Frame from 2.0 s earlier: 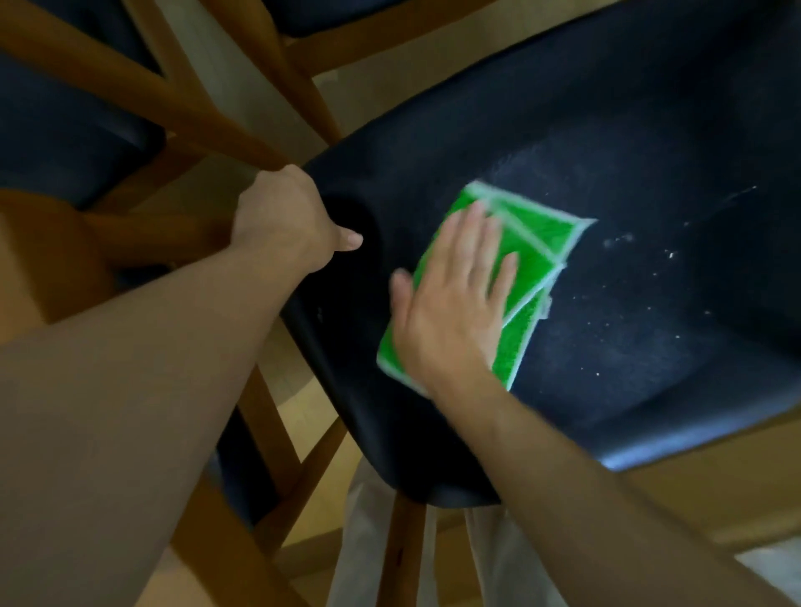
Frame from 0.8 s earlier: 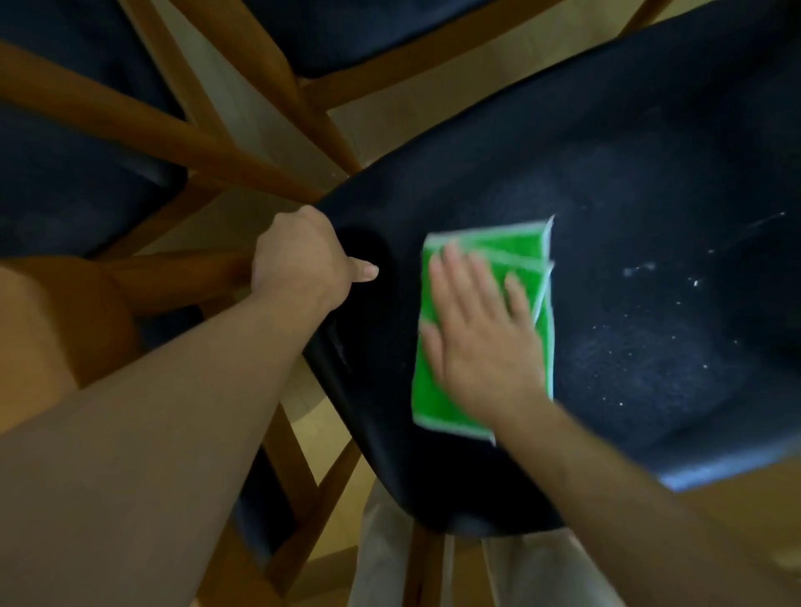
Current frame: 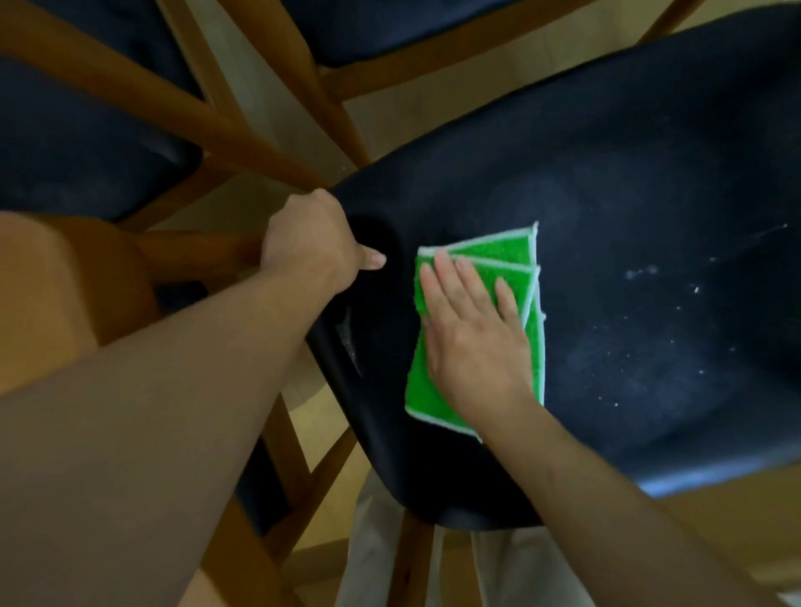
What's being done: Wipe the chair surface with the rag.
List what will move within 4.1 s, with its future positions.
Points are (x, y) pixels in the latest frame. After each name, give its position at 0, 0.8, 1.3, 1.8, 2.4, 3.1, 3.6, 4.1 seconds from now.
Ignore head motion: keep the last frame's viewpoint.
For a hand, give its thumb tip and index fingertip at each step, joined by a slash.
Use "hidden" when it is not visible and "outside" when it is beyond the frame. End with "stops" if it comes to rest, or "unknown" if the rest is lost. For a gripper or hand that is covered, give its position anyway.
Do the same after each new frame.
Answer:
green rag with white trim: (478, 330) (493, 341) (437, 336) (452, 473) (449, 318) (721, 213) (585, 410) (690, 365)
left hand: (384, 255)/(318, 227) (387, 251)/(313, 214) (380, 251)/(323, 215) (386, 255)/(326, 221) (386, 255)/(320, 227) (383, 253)/(314, 258) (519, 257)/(388, 189) (551, 269)/(401, 189)
right hand: (432, 327)/(432, 267) (465, 340)/(466, 270) (396, 340)/(385, 273) (426, 512)/(396, 446) (390, 307)/(423, 247) (665, 183)/(739, 123) (532, 404)/(561, 338) (647, 337)/(722, 314)

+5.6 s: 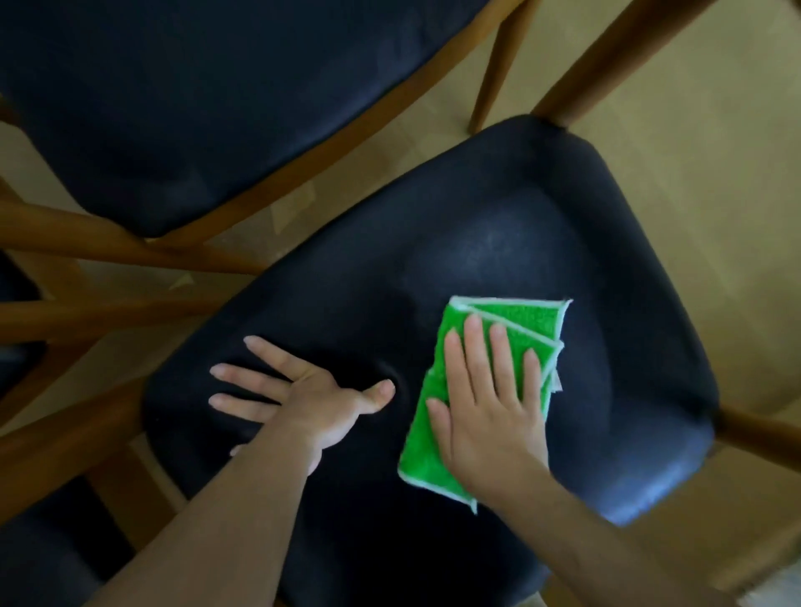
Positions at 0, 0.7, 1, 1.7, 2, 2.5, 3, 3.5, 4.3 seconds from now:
green rag with white trim: (482, 394) (426, 328) (485, 185) (415, 224) (337, 282) (306, 371) (274, 462) (408, 293) (572, 263)
left hand: (407, 381)/(242, 336) (395, 396)/(242, 338) (407, 386)/(236, 341) (401, 380)/(242, 342) (297, 407)/(200, 363) unknown
right hand: (438, 394)/(460, 329) (376, 342)/(382, 276) (443, 156)/(469, 122) (362, 198)/(390, 169) (272, 273)/(294, 218) unknown

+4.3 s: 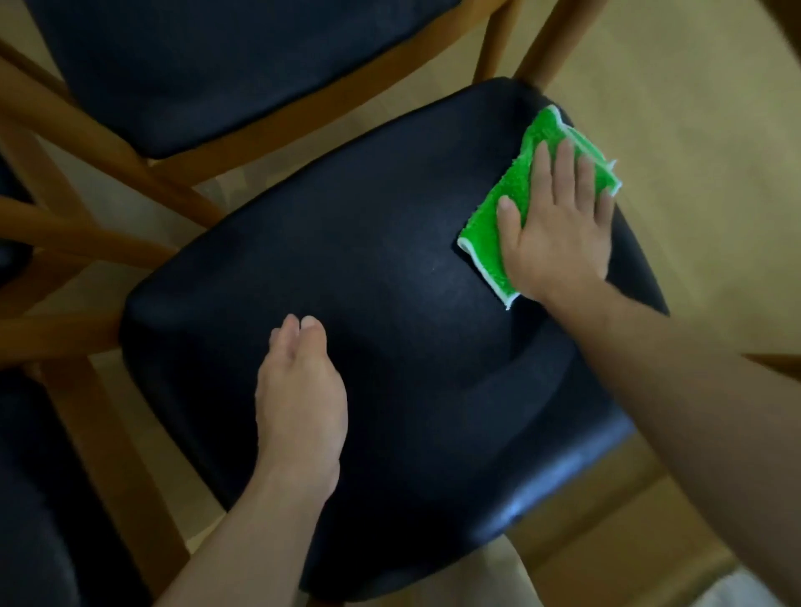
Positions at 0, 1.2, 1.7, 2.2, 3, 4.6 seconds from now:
green rag with white trim: (541, 204) (505, 464) (554, 424) (372, 531) (340, 507) outside
left hand: (302, 324)/(286, 310) (383, 366)/(368, 340) (348, 368)/(331, 333) (238, 395)/(227, 372) (182, 358)/(198, 339) (785, 394)/outside
right hand: (510, 198)/(552, 151) (535, 444)/(577, 481) (581, 430)/(615, 474) (354, 496)/(411, 545) (335, 569)/(290, 519) outside

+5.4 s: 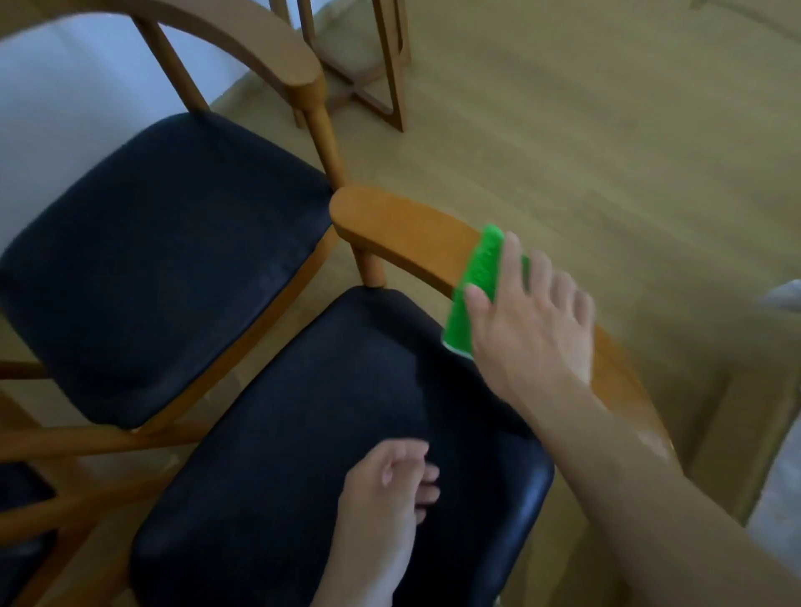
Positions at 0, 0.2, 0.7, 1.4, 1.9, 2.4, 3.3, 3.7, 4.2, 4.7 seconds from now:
green rag with white trim: (488, 300) (552, 352) (420, 258) (669, 589) outside outside hidden hidden hidden hidden
left hand: (413, 451)/(434, 445) (464, 307)/(474, 296) (377, 235)/(369, 185) (645, 590)/(682, 504) outside outside unknown
right hand: (475, 285)/(516, 243) (541, 353)/(584, 308) (380, 217)/(386, 172) (603, 601)/(632, 501) outside outside unknown

